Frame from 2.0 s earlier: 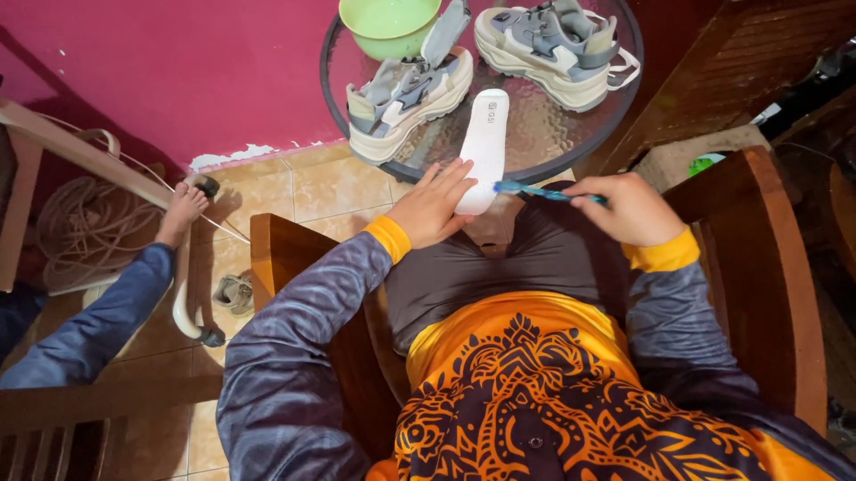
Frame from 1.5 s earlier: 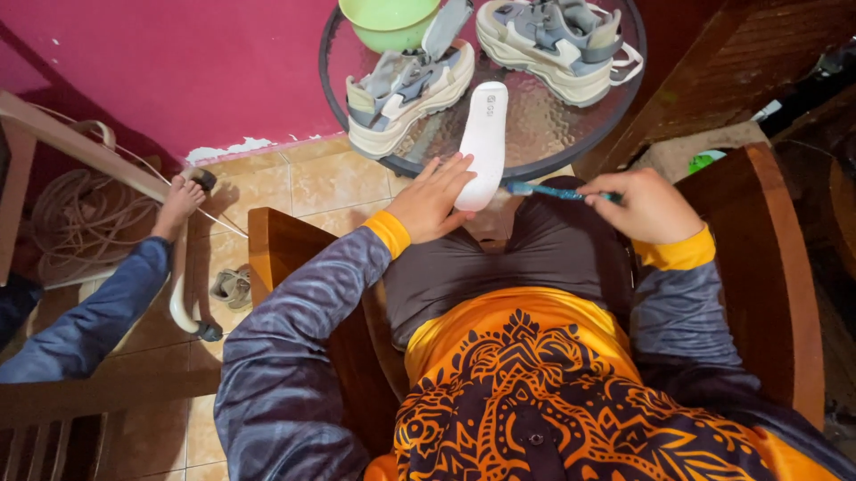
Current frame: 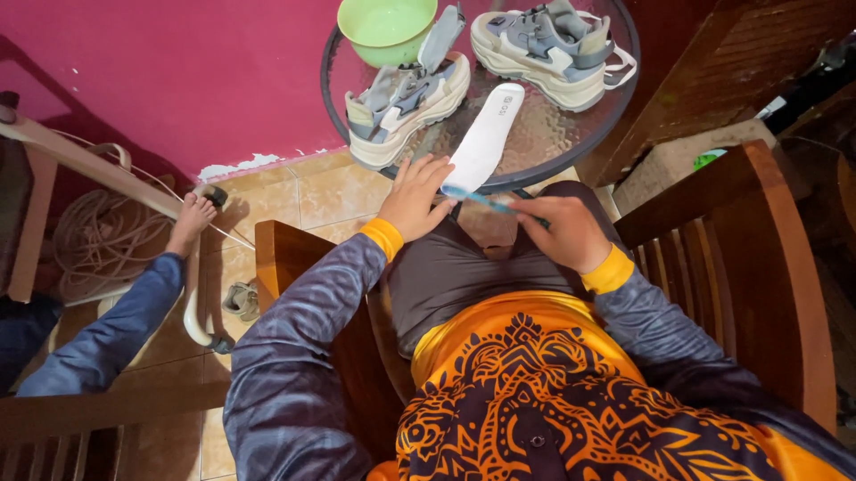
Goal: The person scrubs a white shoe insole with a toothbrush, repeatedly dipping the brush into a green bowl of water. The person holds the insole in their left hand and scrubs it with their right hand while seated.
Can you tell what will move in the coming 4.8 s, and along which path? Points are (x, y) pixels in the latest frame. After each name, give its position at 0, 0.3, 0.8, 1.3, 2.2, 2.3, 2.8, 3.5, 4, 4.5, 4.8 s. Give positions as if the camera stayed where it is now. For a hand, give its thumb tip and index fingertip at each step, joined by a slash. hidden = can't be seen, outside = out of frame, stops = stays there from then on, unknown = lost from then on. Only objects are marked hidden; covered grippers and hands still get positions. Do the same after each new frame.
blue toothbrush: (488, 203) (487, 207) (487, 208) (481, 215) (495, 196) (483, 211) (488, 207) (486, 195) (495, 184) (499, 185) (502, 191)

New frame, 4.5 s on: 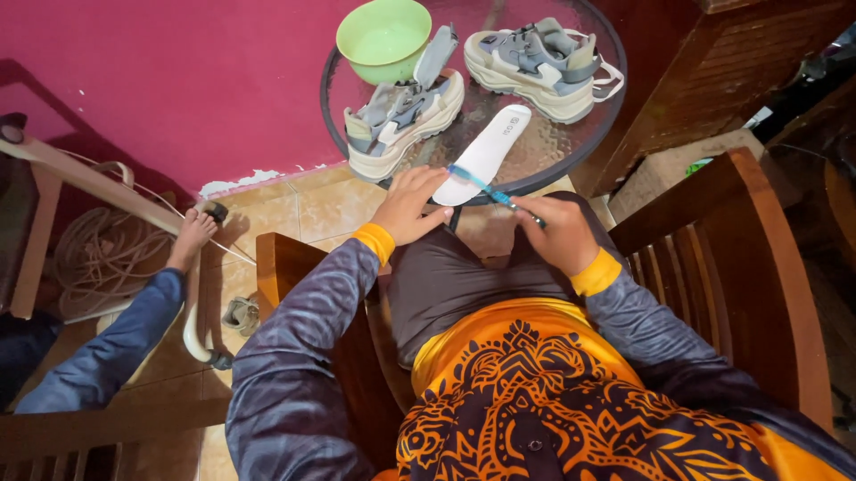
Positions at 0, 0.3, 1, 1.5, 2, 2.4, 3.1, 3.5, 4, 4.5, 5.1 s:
white shoe insole: (484, 154) (487, 155) (492, 151) (489, 152) (485, 159) (497, 170) (489, 168) (489, 167) (489, 165) (487, 173) (489, 172)
blue toothbrush: (494, 194) (497, 199) (484, 177) (486, 175) (494, 163) (513, 175) (507, 162) (526, 141) (532, 136) (528, 155) (547, 129)
left hand: (450, 214)/(448, 178) (448, 210)/(449, 178) (448, 205)/(448, 193) (446, 205)/(448, 193) (453, 214)/(447, 209) (461, 221)/(454, 215) (455, 221)/(470, 205) (455, 225)/(470, 205) (454, 220)/(471, 202) (454, 228)/(469, 208) (453, 223)/(473, 197)
right hand: (518, 212)/(508, 202) (524, 213)/(513, 204) (502, 186)/(498, 183) (504, 187)/(506, 181) (509, 174)/(510, 167) (540, 186)/(533, 177) (537, 171)/(523, 161) (549, 155)/(540, 145) (555, 150)/(546, 143) (559, 160)/(549, 156) (571, 142)/(563, 136)

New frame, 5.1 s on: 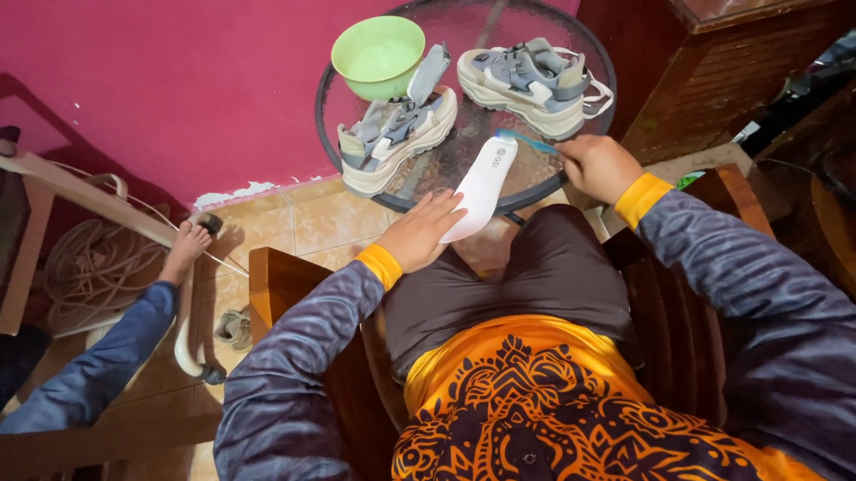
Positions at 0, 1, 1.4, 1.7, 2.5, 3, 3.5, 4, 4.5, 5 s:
blue toothbrush: (540, 146) (522, 173) (529, 160) (536, 158) (542, 148) (533, 162) (542, 182) (527, 187) (524, 207) (523, 190)
left hand: (447, 238)/(467, 212) (455, 253)/(472, 211) (469, 265)/(476, 213) stops
right hand: (564, 159)/(556, 152) (549, 182)/(541, 171) (558, 175)/(554, 165) (559, 172)/(557, 160) (563, 162)/(571, 157) (558, 176)/(558, 167) (571, 197)/(566, 188) (560, 202)/(553, 191) (555, 215)/(544, 205) (559, 206)/(546, 190)

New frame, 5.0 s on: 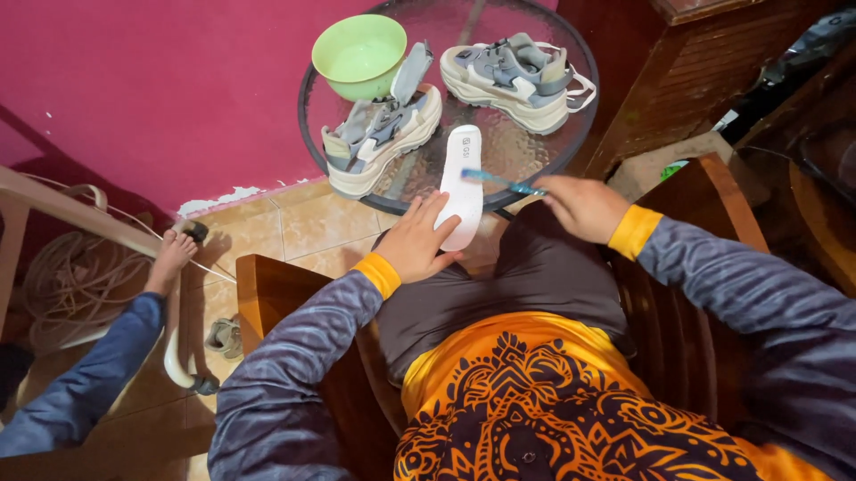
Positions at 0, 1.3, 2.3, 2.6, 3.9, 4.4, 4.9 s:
blue toothbrush: (511, 186) (524, 147) (524, 145) (496, 197) (511, 152) stops
right hand: (547, 200)/(534, 185) (557, 174)/(541, 155) (560, 173)/(544, 157) (535, 208)/(520, 198) (541, 167)/(536, 159) (537, 165)/(533, 157) (535, 166)/(527, 158)

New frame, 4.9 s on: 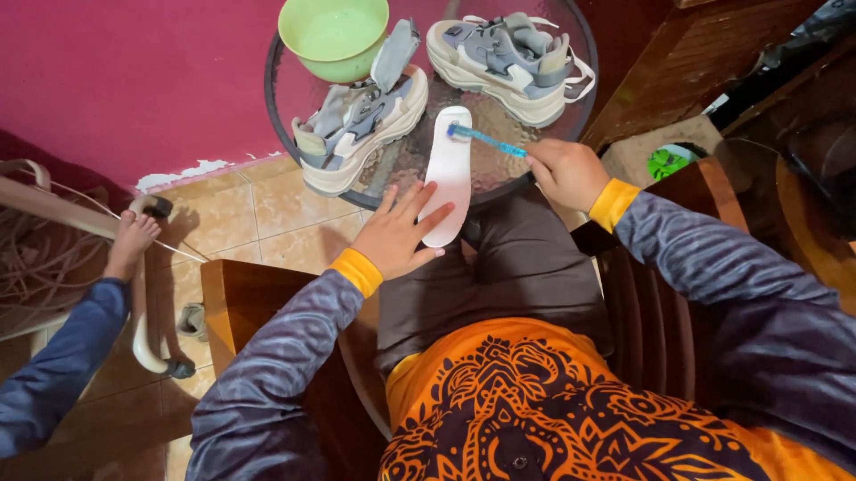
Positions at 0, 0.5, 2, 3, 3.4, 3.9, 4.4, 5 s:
blue toothbrush: (498, 144) (500, 143) (503, 132) (509, 132) (509, 129) (506, 132) stops
right hand: (529, 161)/(520, 151) (533, 162)/(517, 148) (540, 158)/(519, 138) (543, 155)/(523, 135) (544, 154)/(527, 133) (542, 155)/(525, 138) (536, 160)/(518, 145) (542, 157)/(525, 143)

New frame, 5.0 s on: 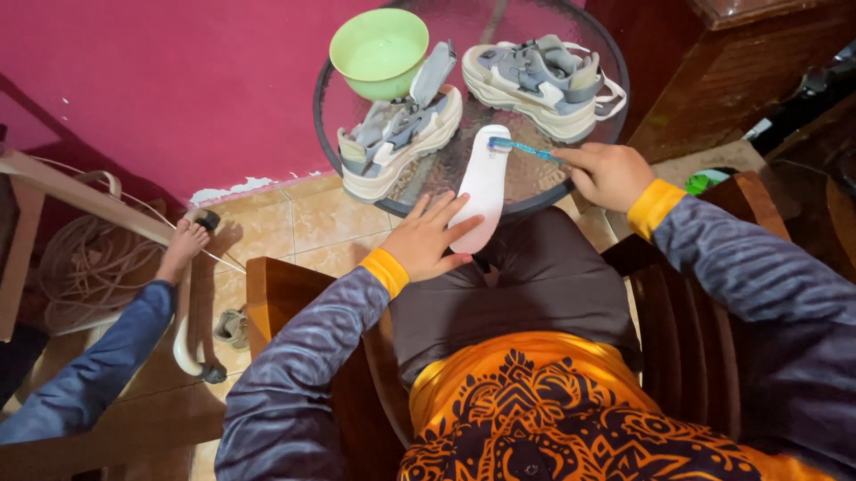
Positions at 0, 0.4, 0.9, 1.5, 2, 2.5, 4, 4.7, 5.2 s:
white shoe insole: (483, 187) (475, 171) (469, 160) (476, 168) (475, 171) (474, 171) (484, 178) stops
blue toothbrush: (536, 152) (513, 81) (421, 10) (420, 32) (440, 35) (441, 18) (537, 136) (534, 162) (532, 193)
left hand: (471, 261)/(483, 219) (461, 241)/(474, 202) (453, 233)/(462, 192) (456, 240)/(468, 199) (455, 241)/(468, 202) (454, 237)/(467, 200) (464, 240)/(474, 227) (461, 240)/(472, 226) (464, 238)/(466, 230)
right hand: (571, 171)/(555, 157) (554, 85)/(542, 74) (462, 19)/(454, 5) (439, 16)/(441, 28) (460, 26)/(467, 32) (474, 17)/(473, 33) (569, 162)/(552, 148) (573, 185)/(548, 168) (569, 221)/(544, 202)

